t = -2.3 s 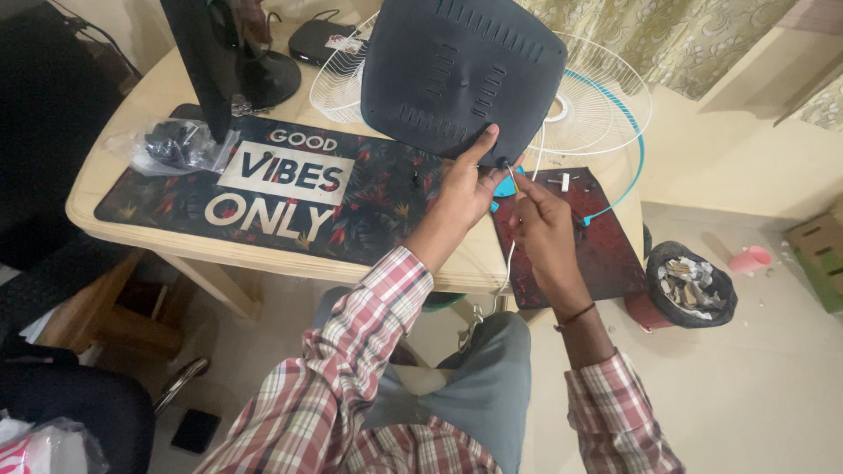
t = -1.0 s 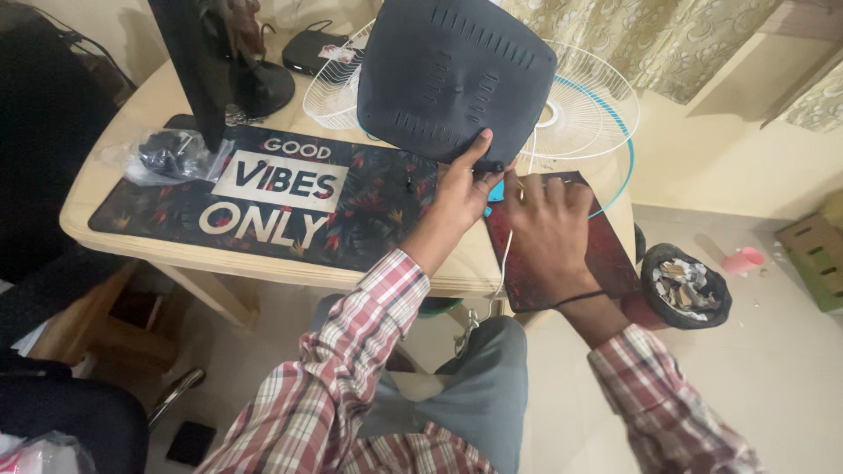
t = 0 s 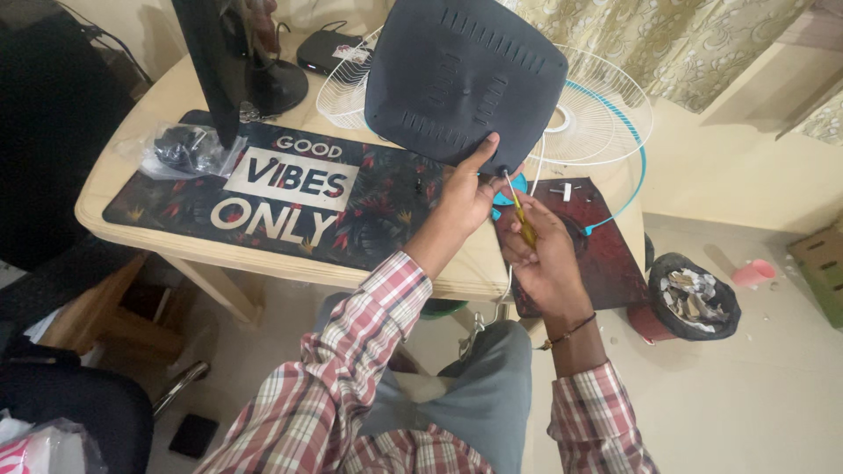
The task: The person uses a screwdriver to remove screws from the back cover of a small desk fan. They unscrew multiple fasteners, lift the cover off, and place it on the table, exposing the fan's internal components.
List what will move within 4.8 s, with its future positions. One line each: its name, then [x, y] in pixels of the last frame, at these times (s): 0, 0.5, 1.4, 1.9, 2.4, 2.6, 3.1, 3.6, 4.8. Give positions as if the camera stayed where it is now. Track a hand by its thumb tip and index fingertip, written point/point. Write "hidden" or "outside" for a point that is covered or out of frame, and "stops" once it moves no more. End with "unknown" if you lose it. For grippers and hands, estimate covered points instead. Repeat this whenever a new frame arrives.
yellow-handled screwdriver: [520, 212] [521, 200] [524, 185] [536, 206] [526, 211] [525, 204] [523, 203] [525, 191] [525, 213]
right hand: [528, 207]/[507, 193] [531, 201]/[511, 191] [523, 206]/[526, 180] [527, 206]/[528, 180] [533, 200]/[513, 188] [538, 200]/[515, 186] [533, 196]/[517, 188] [516, 207]/[524, 176] [527, 201]/[513, 191]

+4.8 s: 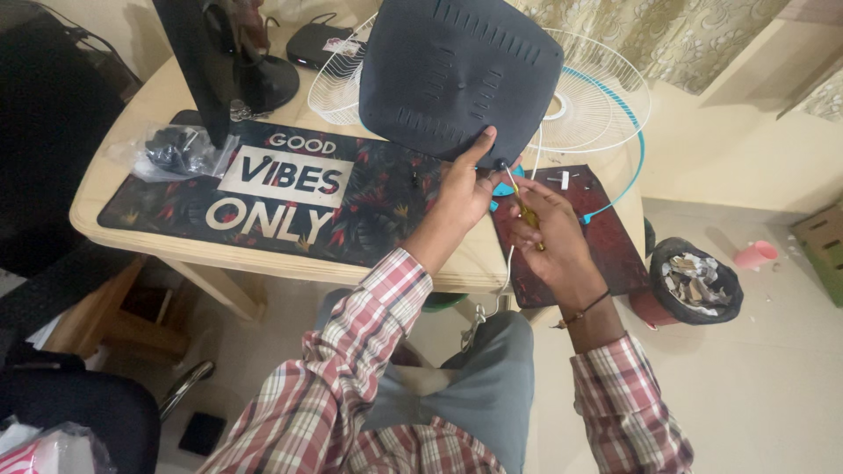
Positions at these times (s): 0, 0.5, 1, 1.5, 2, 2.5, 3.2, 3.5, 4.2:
yellow-handled screwdriver: [522, 203] [517, 183] [518, 190] [519, 197] [519, 204] [515, 196] [511, 195] [512, 196] [519, 187]
right hand: [524, 191]/[509, 181] [521, 189]/[514, 178] [523, 185]/[523, 165] [516, 204]/[508, 185] [519, 193]/[505, 182] [523, 191]/[500, 181] [520, 194]/[499, 185] [521, 193]/[501, 185] [522, 185]/[506, 191]

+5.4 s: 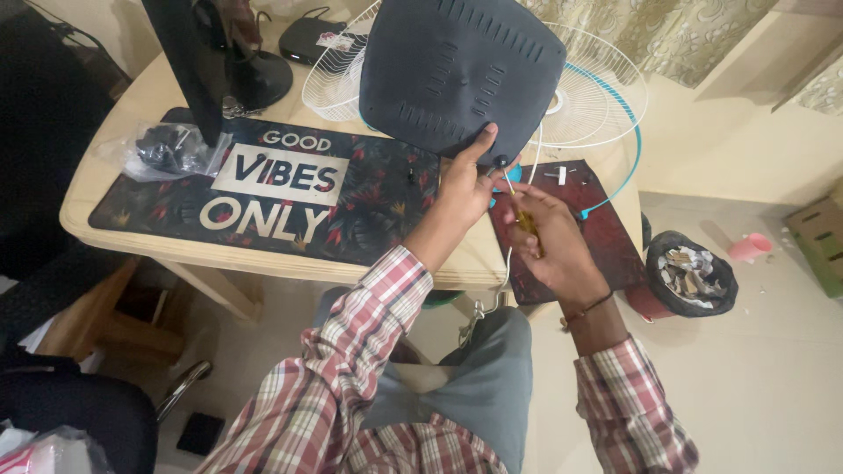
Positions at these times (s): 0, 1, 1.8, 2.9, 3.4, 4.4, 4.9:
yellow-handled screwdriver: [520, 209] [517, 196] [518, 181] [526, 211] [523, 208] [518, 182] [529, 188]
right hand: [522, 198]/[503, 187] [523, 190]/[502, 181] [523, 196]/[519, 179] [534, 205]/[520, 190] [533, 203]/[516, 185] [529, 187]/[507, 163] [525, 200]/[532, 185]

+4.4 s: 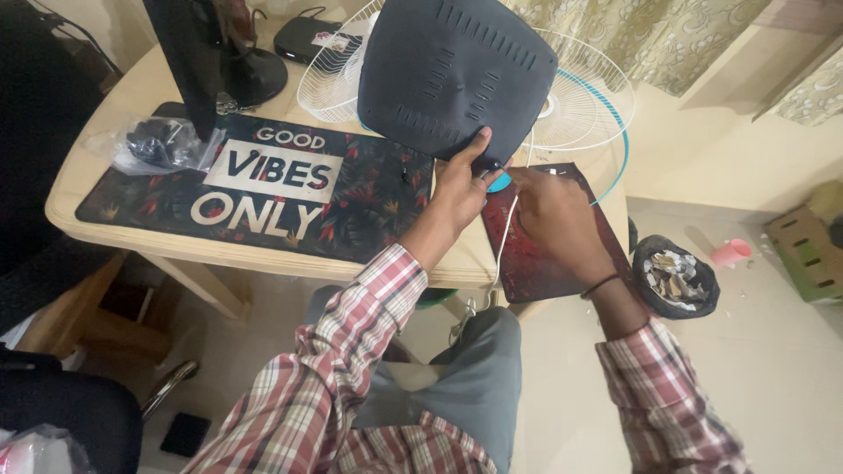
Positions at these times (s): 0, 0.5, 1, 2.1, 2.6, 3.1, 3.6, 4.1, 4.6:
yellow-handled screwdriver: [512, 183] [523, 189] [534, 195] [518, 203] [510, 185] [528, 192] [547, 199] [502, 176] [503, 182]
right hand: [523, 188]/[502, 164] [519, 200]/[526, 185] [538, 205]/[528, 185] [525, 196]/[507, 183] [520, 202]/[513, 175] [514, 194]/[513, 176] [536, 199]/[541, 171] [487, 169]/[509, 171] [498, 182]/[503, 168]

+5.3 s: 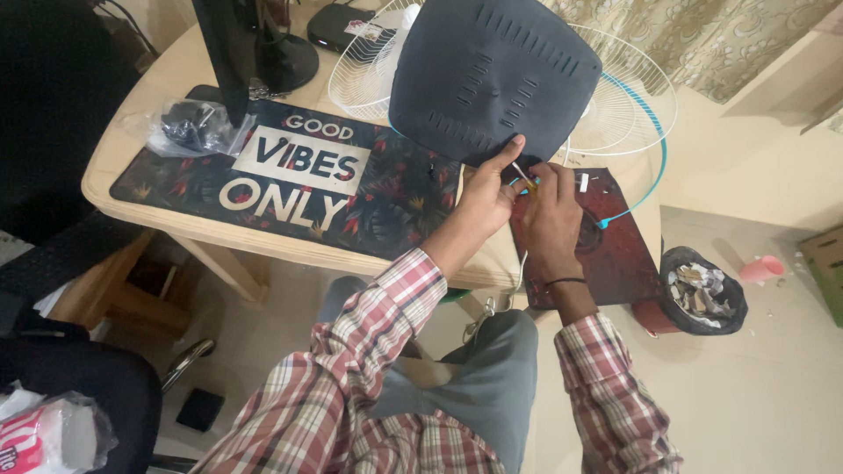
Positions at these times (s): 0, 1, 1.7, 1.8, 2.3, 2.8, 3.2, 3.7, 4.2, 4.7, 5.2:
blue desk fan with black base: [494, 84] [491, 88] [491, 88] [495, 86] [491, 88] [477, 106] [473, 115] [472, 123] [476, 154] [464, 159] [466, 166]
yellow-handled screwdriver: [529, 183] [529, 184] [550, 175] [555, 176] [636, 207] [707, 243] [666, 197] [646, 184] [595, 210] [546, 226] [546, 233]
left hand: [516, 144]/[508, 137] [517, 148]/[507, 136] [519, 150]/[511, 139] [517, 148]/[502, 135] [515, 152]/[504, 139] [521, 170]/[510, 153] [511, 181]/[507, 165] [510, 197]/[501, 175] [509, 225]/[509, 217] [499, 233]/[499, 235] [487, 242]/[505, 257]
right hand: [533, 186]/[536, 165] [537, 189]/[535, 166] [527, 183]/[533, 182] [527, 182]/[531, 181] [599, 203]/[604, 196] [663, 234]/[673, 234] [630, 197]/[634, 193] [612, 184]/[620, 184] [557, 200]/[563, 192] [515, 221]/[519, 216] [516, 232]/[519, 227]

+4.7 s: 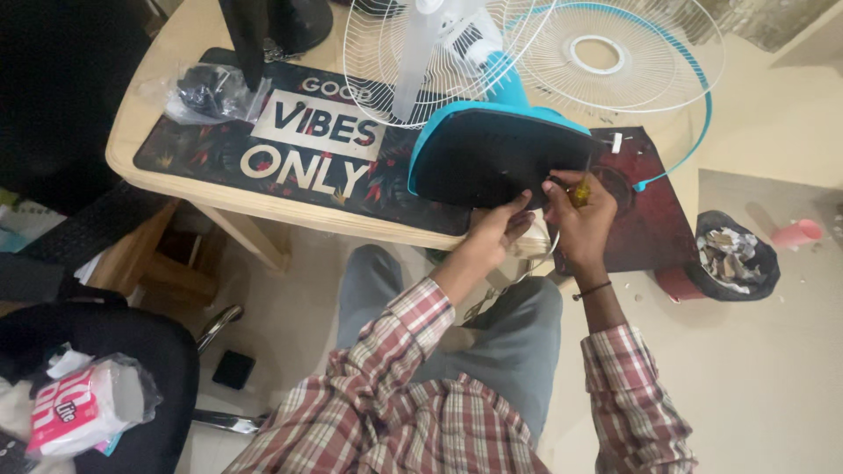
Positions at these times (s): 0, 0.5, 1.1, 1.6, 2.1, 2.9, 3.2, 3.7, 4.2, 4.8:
yellow-handled screwdriver: [581, 190] [579, 197] [667, 203] [730, 177] [695, 144] [645, 155] [645, 159] [675, 172] [691, 189] [723, 188]
small black rubber foot: hidden hidden [615, 184] [662, 145] [644, 127] [607, 122] [598, 130] [624, 161] [642, 178] [685, 172]
small metal screw: hidden hidden hidden [642, 145] [626, 130] hidden hidden hidden [632, 174] [634, 133]
left hand: [527, 196]/[527, 198] [515, 206]/[532, 221] [559, 208]/[572, 205] [630, 163]/[637, 138] [610, 136]/[628, 121] [596, 131]/[601, 119] [586, 138]/[593, 126] [610, 162]/[615, 156] [627, 175]/[630, 174] [627, 138]/[632, 123]
right hand: [548, 184]/[553, 178] [547, 196]/[551, 190] [617, 190]/[630, 178] [671, 160]/[683, 153] [641, 131]/[661, 126] [601, 144]/[614, 123] [598, 145]/[607, 127] [623, 166]/[630, 157] [634, 184]/[642, 169] [690, 176]/[686, 164]

